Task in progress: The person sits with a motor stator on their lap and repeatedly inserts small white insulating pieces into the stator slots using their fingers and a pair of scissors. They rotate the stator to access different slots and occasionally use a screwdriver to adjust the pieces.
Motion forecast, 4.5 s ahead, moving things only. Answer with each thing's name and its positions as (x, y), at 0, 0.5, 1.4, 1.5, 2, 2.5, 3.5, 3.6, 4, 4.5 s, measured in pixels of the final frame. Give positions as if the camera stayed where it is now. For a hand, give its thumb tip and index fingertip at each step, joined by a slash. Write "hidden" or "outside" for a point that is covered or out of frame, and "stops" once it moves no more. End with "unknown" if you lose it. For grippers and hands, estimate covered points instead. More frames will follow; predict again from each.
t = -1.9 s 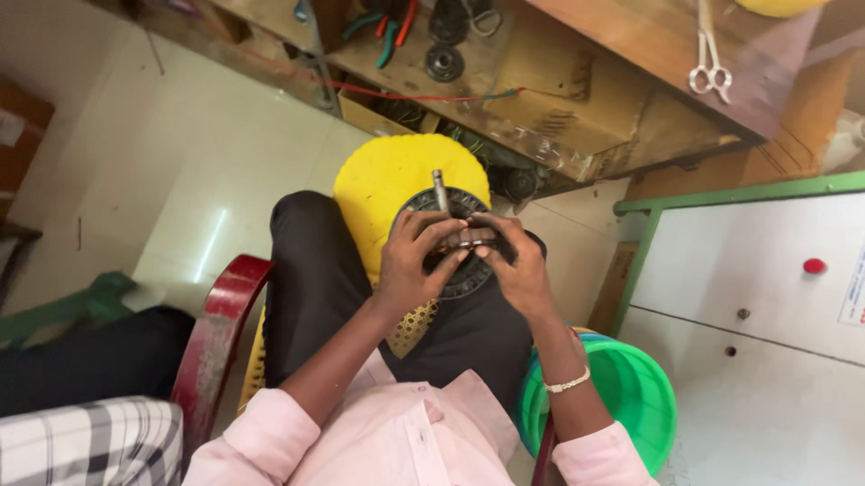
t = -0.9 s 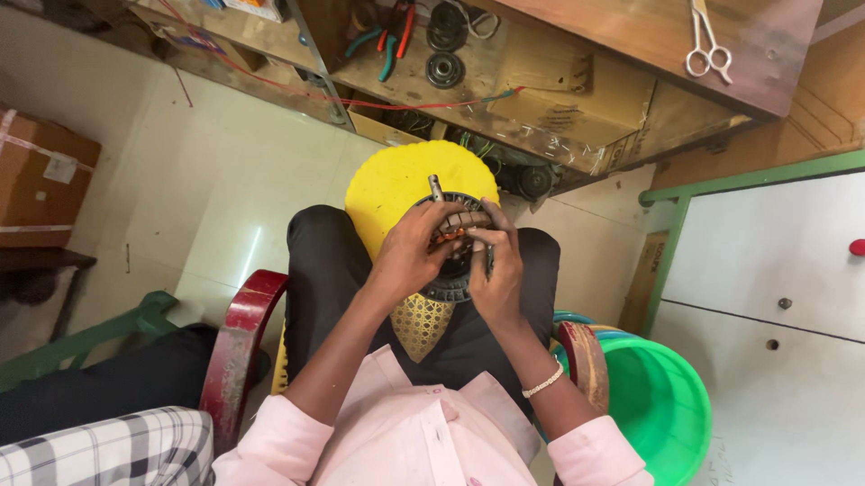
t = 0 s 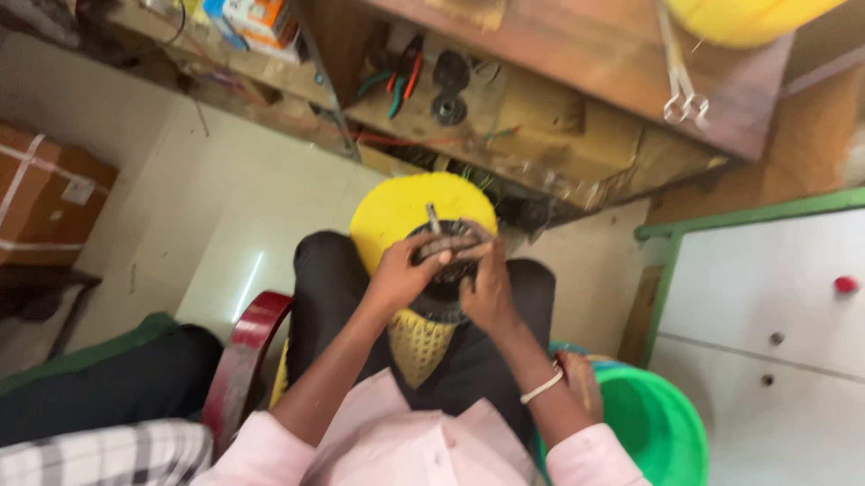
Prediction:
long steel scissors: (677, 74) (677, 74) (659, 98) (657, 112) (555, 232) (506, 258) (506, 258) (500, 263) (498, 260) (497, 250)
small white insulating piece: hidden hidden (346, 11) (347, 19) (455, 175) (491, 208) (481, 204) (488, 208) (497, 210) (485, 201)
left hand: (447, 260)/(441, 241) (424, 223)/(418, 195) (348, 19)/(335, 2) (342, 21)/(333, 9) (446, 175)/(447, 163) (488, 202)/(490, 195) (475, 206)/(473, 192) (479, 206)/(478, 197) (487, 207)/(489, 200) (476, 195)/(479, 192)
right hand: (471, 277)/(467, 256) (522, 225)/(517, 221) (653, 142)/(687, 106) (644, 156)/(684, 111) (529, 286)/(527, 268) (497, 320)/(481, 291) (491, 322)/(480, 282) (490, 330)/(476, 285) (489, 328)/(470, 288) (487, 305)/(482, 294)

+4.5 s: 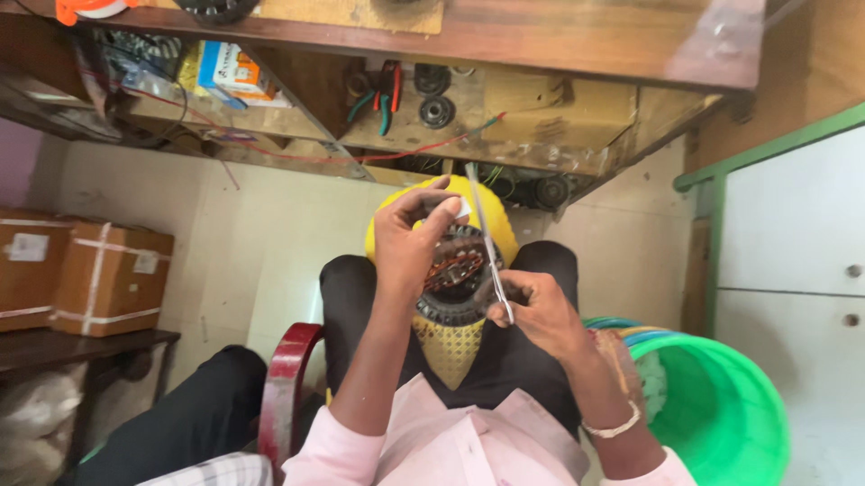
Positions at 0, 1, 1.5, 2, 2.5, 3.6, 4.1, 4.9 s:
long steel scissors: (489, 251) outside stops
small white insulating piece: (462, 208) hidden hidden (487, 291) hidden hidden (441, 341) (461, 372)
left hand: (451, 205)/(455, 200) (480, 281)/(487, 269) (485, 279)/(489, 277) (475, 283)/(474, 283) (484, 283)/(475, 276) (462, 302)/(463, 299) (432, 350)/(427, 345) (449, 389)/(445, 365)
right hand: (489, 307)/(486, 296) (555, 172)/(546, 141) (506, 271)/(505, 270) (490, 291)/(498, 291) (495, 274)/(496, 277) (476, 309)/(476, 301) (452, 337)/(451, 333) (475, 365)/(480, 359)

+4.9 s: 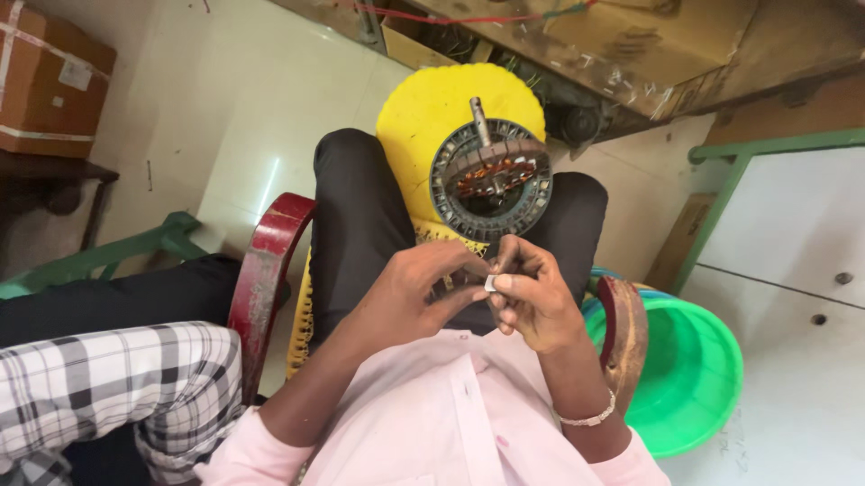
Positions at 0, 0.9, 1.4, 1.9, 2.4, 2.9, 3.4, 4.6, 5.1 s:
copper-wound stator with metal shaft: (495, 169) (508, 153) (506, 156) (513, 153) (512, 152) (510, 153) (507, 151) (495, 153) (502, 167)
small white insulating piece: (491, 283) (515, 181) (490, 200) (532, 155) (522, 156) (519, 150) (515, 152) hidden (509, 173)
left hand: (481, 298)/(483, 272) (504, 171)/(515, 120) (510, 165)/(513, 128) (509, 165)/(519, 132) (510, 162)/(519, 131) (510, 165)/(516, 137) (509, 162)/(512, 135) (512, 173)/(528, 125) (510, 190)/(528, 145)
right hand: (503, 279)/(506, 274) (522, 183)/(534, 181) (505, 196)/(520, 195) (541, 164)/(553, 159) (535, 159)/(535, 148) (528, 158)/(533, 145) (530, 160)/(528, 148) (515, 163)/(504, 151) (518, 176)/(521, 152)

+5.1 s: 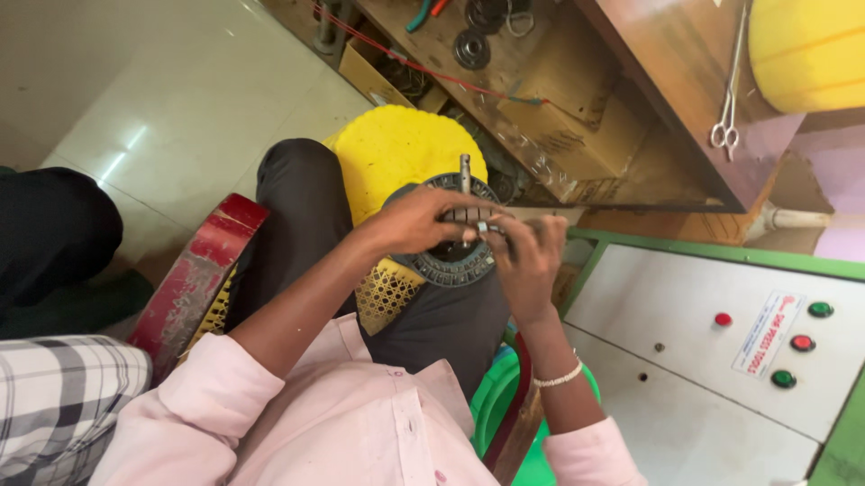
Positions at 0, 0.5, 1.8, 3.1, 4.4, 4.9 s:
copper-wound stator with metal shaft: (470, 217) (470, 231) (467, 240) (490, 209) (479, 204) (475, 207)
small white insulating piece: (482, 227) (476, 244) hidden hidden hidden hidden
left hand: (474, 240)/(497, 206) (472, 259)/(466, 214) (464, 252)/(453, 232) (474, 225)/(503, 192) (478, 216)/(497, 190) (479, 213)/(495, 191)
right hand: (488, 231)/(500, 212) (477, 254)/(489, 215) (473, 250)/(489, 233) (496, 236)/(516, 216) (508, 228)/(501, 210) (497, 222)/(493, 219)

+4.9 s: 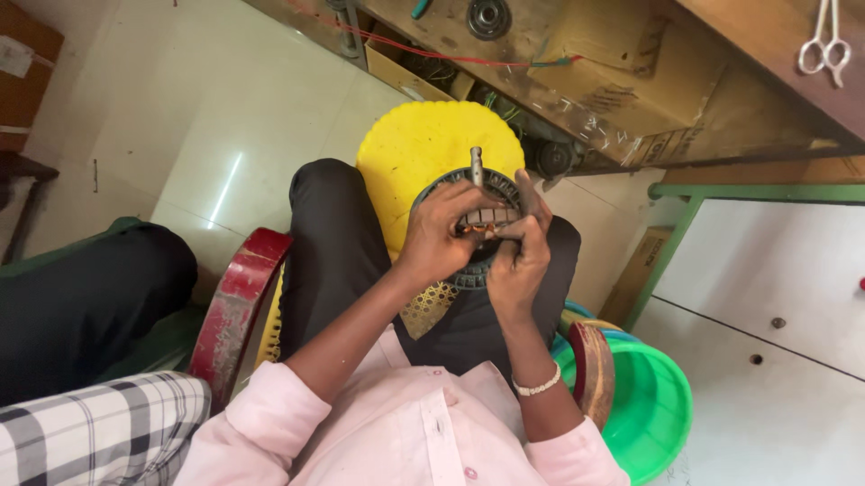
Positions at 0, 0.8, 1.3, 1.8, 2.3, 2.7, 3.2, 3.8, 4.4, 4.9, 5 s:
copper-wound stator with metal shaft: (484, 220) (528, 239) stops
long steel scissors: (844, 25) (854, 13) outside (855, 44) (713, 211) (582, 239) (574, 239) (613, 214) (864, 29) outside outside
small white insulating piece: hidden outside outside outside (570, 133) (602, 189) (589, 181) (564, 157) (512, 237) (512, 238) (521, 244)
left hand: (485, 228)/(495, 204) outside outside outside (546, 130)/(552, 119) (592, 175)/(593, 171) (578, 170)/(579, 170) (552, 161)/(547, 155) (500, 239)/(502, 228) (495, 233)/(493, 230) (505, 236)/(502, 232)
right hand: (510, 231)/(502, 231) (821, 58)/outside (845, 60)/outside (815, 113)/outside (647, 260)/(643, 234) (566, 314)/(546, 278) (564, 305)/(543, 278) (581, 280)/(560, 247) (811, 99)/outside (673, 157)/(679, 127) (562, 245)/(566, 203)

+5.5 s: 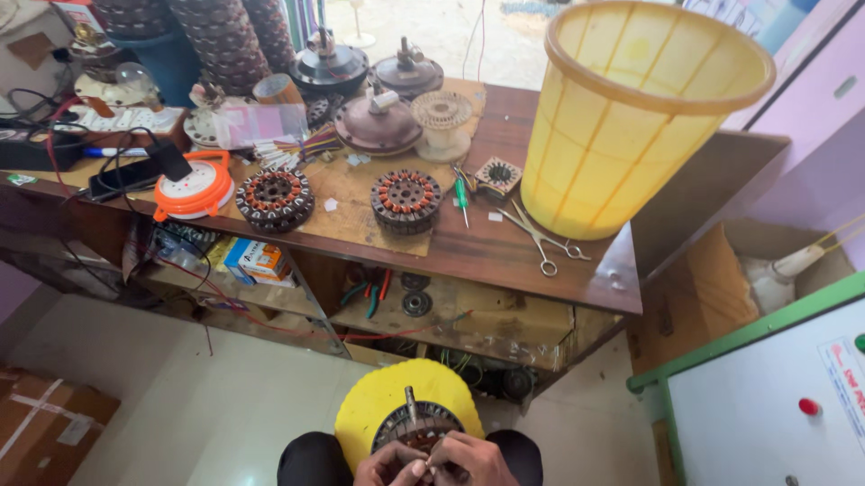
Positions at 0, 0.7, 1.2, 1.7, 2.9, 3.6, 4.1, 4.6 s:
small white insulating piece: (431, 467) hidden hidden hidden (409, 465) (420, 470) (428, 474) (416, 425)
left hand: (420, 461)/(422, 457) (417, 456)/(412, 451) (424, 461)/(420, 448) (407, 463)/(402, 457) (403, 469)/(398, 461) outside/(390, 480) outside/(388, 467) (411, 440)/(408, 402)
right hand: (438, 464)/(442, 462) (433, 454)/(433, 450) (433, 451)/(438, 445) (417, 464)/(420, 460) (416, 462)/(419, 459) (405, 478)/(409, 481) (431, 478)/(436, 468) (427, 430)/(423, 421)

